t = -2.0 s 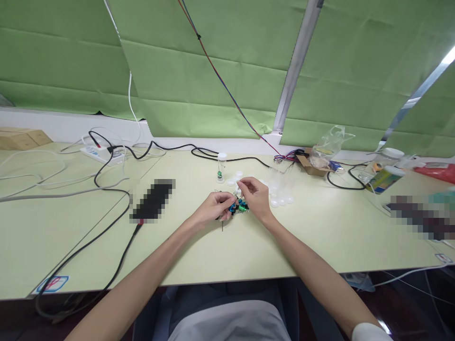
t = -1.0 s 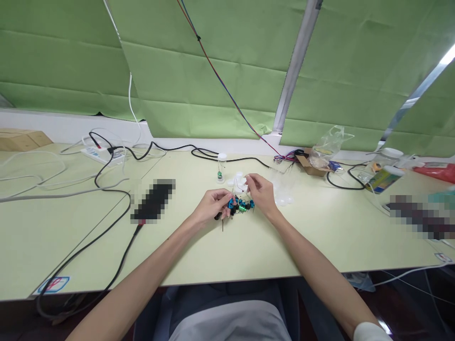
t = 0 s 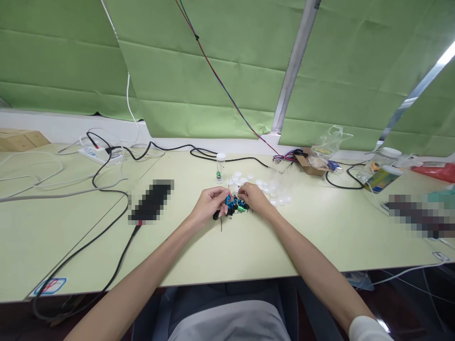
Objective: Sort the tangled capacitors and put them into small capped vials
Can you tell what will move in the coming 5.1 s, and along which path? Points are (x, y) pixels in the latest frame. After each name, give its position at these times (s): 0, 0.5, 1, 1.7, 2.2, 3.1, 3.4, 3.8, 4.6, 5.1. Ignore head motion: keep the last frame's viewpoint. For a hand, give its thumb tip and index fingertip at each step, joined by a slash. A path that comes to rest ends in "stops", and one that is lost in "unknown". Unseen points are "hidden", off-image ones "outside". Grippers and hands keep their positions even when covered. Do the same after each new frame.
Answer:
right hand: (241, 195)/(239, 197) (241, 194)/(240, 196) (240, 186)/(240, 187) (230, 192)/(230, 192) (229, 193)/(230, 193) (230, 194)/(231, 195) (230, 195)/(231, 194) (230, 195)/(232, 194) (248, 183)/(248, 186) (250, 194)/(249, 197)

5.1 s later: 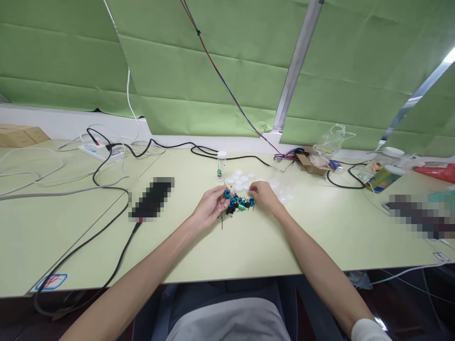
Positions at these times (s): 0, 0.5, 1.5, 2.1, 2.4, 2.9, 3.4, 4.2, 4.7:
right hand: (251, 192)/(250, 196) (251, 194)/(250, 196) (256, 193)/(249, 193) (255, 188)/(249, 184) (248, 182)/(246, 182) (242, 189)/(239, 189) (240, 185)/(237, 180) (243, 176)/(241, 185) (242, 175)/(242, 183)

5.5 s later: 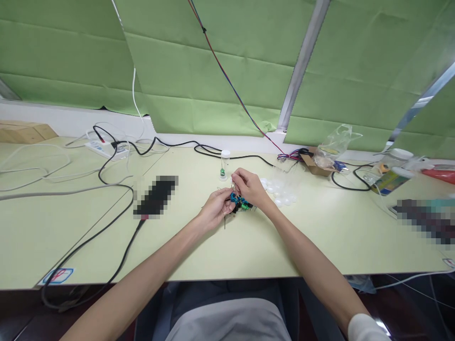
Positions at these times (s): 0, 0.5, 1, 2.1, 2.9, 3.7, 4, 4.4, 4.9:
left hand: (239, 190)/(236, 195) (238, 190)/(236, 194) (237, 190)/(236, 194) (235, 187)/(233, 193) (233, 186)/(231, 194) stops
right hand: (233, 174)/(236, 184) (232, 175)/(236, 185) (233, 176)/(236, 185) (237, 179)/(237, 186) stops

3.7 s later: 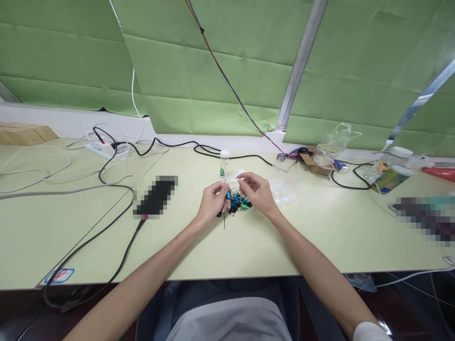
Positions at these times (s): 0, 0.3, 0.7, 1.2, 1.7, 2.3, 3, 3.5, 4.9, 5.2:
right hand: (239, 182)/(236, 180) (238, 181)/(238, 182) (238, 181)/(240, 186) (239, 180)/(240, 186) (236, 182)/(239, 188) (237, 185)/(237, 189) (239, 186)/(234, 182) (238, 187)/(236, 191) (235, 185)/(242, 194) (236, 181)/(241, 188)

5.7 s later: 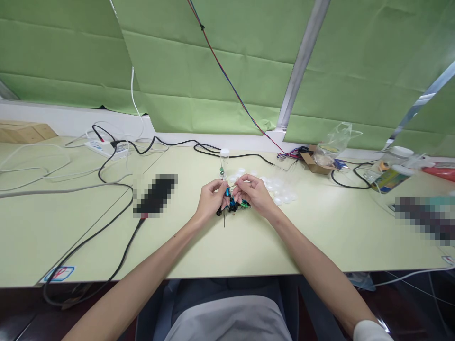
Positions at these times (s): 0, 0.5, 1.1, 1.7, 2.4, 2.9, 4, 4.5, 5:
right hand: (237, 180)/(239, 185) (239, 181)/(239, 184) (238, 179)/(240, 189) (240, 179)/(237, 185) (237, 185)/(233, 186) (234, 184)/(237, 191) (240, 180)/(234, 184) (238, 183)/(232, 186) (233, 189)/(235, 191)

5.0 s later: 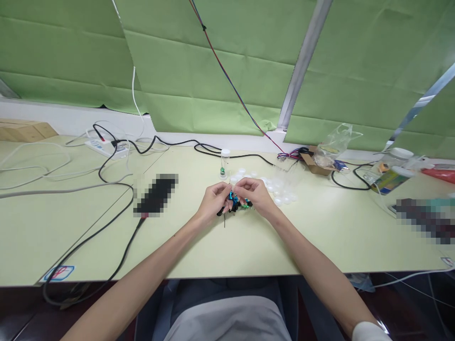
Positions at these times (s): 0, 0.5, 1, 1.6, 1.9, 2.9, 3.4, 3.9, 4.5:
right hand: (234, 189)/(236, 191) (237, 182)/(237, 191) (239, 179)/(236, 187) (239, 182)/(234, 186) (240, 182)/(232, 185) (236, 187)/(236, 190) (236, 185)/(238, 192) (238, 182)/(238, 192) (240, 179)/(237, 186)

